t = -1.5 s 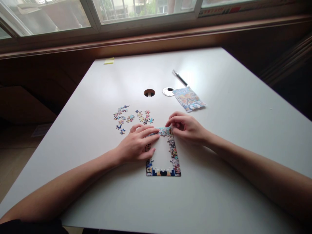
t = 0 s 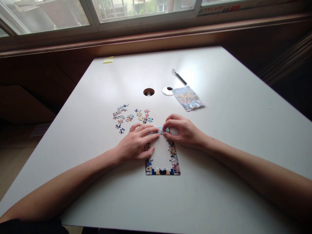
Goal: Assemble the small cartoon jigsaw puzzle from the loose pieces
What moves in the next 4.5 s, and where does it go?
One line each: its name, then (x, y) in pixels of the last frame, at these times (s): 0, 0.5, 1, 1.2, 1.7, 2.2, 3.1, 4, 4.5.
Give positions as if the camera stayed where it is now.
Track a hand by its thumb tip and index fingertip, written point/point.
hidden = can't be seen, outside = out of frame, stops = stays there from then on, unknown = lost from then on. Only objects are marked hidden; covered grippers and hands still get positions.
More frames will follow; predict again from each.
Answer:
right hand: (166, 133)/(164, 131) (166, 133)/(163, 132) (169, 129)/(165, 129) (170, 131)/(165, 133) (173, 129)/(164, 131) (174, 129)/(162, 134) (172, 130)/(163, 134) stops

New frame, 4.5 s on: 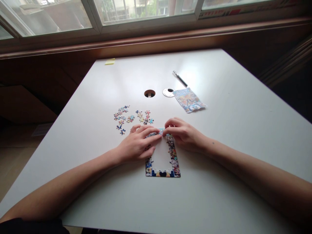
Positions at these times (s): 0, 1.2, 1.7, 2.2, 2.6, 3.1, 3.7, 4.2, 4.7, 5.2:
left hand: (153, 146)/(164, 137) (154, 146)/(163, 137) (154, 146)/(163, 137) (154, 145)/(163, 137) (154, 146)/(163, 137) (154, 146)/(163, 137) (145, 132)/(155, 127) (144, 152)/(143, 153) (138, 158)/(140, 157) (140, 159)/(140, 157)
right hand: (173, 132)/(164, 136) (171, 132)/(164, 135) (172, 132)/(164, 136) (172, 133)/(164, 135) (172, 133)/(165, 136) (173, 133)/(165, 136) (173, 133)/(165, 136) (174, 127)/(174, 126) (172, 124)/(173, 124) (171, 123)/(173, 125)

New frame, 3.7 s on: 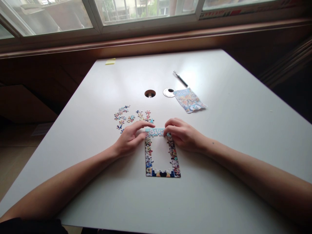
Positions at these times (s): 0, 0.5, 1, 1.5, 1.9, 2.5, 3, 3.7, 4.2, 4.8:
left hand: (146, 132)/(155, 127) (145, 152)/(144, 153) (139, 158)/(140, 157) (140, 159)/(140, 157) (140, 159)/(139, 156) (147, 151)/(148, 156) (147, 152)/(147, 156) (114, 113)/(119, 112) (125, 119)/(125, 117) (125, 117)/(122, 117)
right hand: (173, 133)/(165, 136) (174, 127)/(175, 126) (172, 124)/(173, 124) (172, 123)/(173, 125) (172, 124)/(173, 125) (178, 129)/(174, 125) stops

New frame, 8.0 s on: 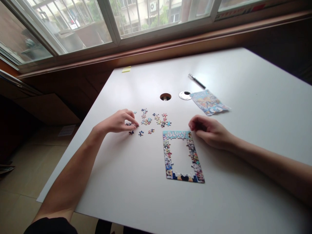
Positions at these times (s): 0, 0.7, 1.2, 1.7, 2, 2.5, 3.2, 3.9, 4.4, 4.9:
light blue and yellow puzzle piece: (135, 112) (133, 115) (139, 114) (166, 132) (176, 138) (178, 139) (178, 139) (176, 141) (177, 139) (174, 140)
left hand: (136, 127)/(140, 127) (132, 116)/(134, 117) (139, 116)/(138, 113) (165, 135)/(166, 127) (172, 141)/(174, 134) (178, 144)/(177, 138) (178, 143)/(174, 138) (177, 143)/(180, 138) (172, 138)/(173, 136) (162, 145)/(168, 144)
right hand: (199, 133)/(193, 130) (199, 134)/(194, 131) (199, 133)/(194, 130) (189, 137)/(187, 134) (183, 141)/(182, 141) (183, 146)/(183, 143) (184, 142)/(183, 141) (182, 143)/(181, 140) (184, 141)/(182, 141) (179, 140)/(179, 141)

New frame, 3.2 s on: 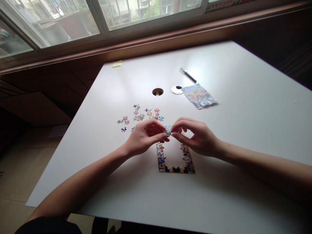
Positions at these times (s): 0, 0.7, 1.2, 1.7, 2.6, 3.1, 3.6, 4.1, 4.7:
light blue and yellow puzzle piece: (168, 133) (167, 135) (168, 134) (166, 134) (164, 134) (164, 134) (164, 134) (167, 133) (162, 136)
left hand: (169, 137)/(165, 132) (168, 137)/(170, 132) (164, 132)/(165, 130) (154, 140)/(161, 138) (155, 140)/(160, 139) (155, 140)/(161, 137) (155, 139)/(160, 138) (154, 139)/(159, 138) (163, 141)/(164, 131)
right hand: (175, 135)/(174, 134) (173, 137)/(172, 134) (175, 135)/(173, 135) (171, 134)/(170, 135) (170, 135)/(169, 135) (170, 135)/(168, 135) (170, 134)/(168, 135) (173, 132)/(172, 134) (172, 139)/(168, 136)

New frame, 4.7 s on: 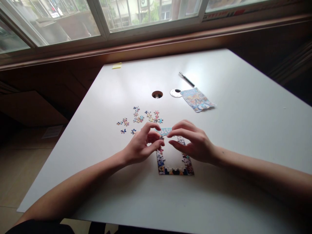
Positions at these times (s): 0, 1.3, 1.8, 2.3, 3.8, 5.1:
light blue and yellow puzzle piece: (162, 138) (165, 149) (165, 137) stops
left hand: (163, 143)/(164, 133) (164, 150)/(168, 140) (156, 138)/(160, 138) (158, 139)/(161, 140) stops
right hand: (172, 142)/(168, 138) (170, 149)/(169, 149) (171, 134)/(170, 136) (169, 136)/(169, 137) stops

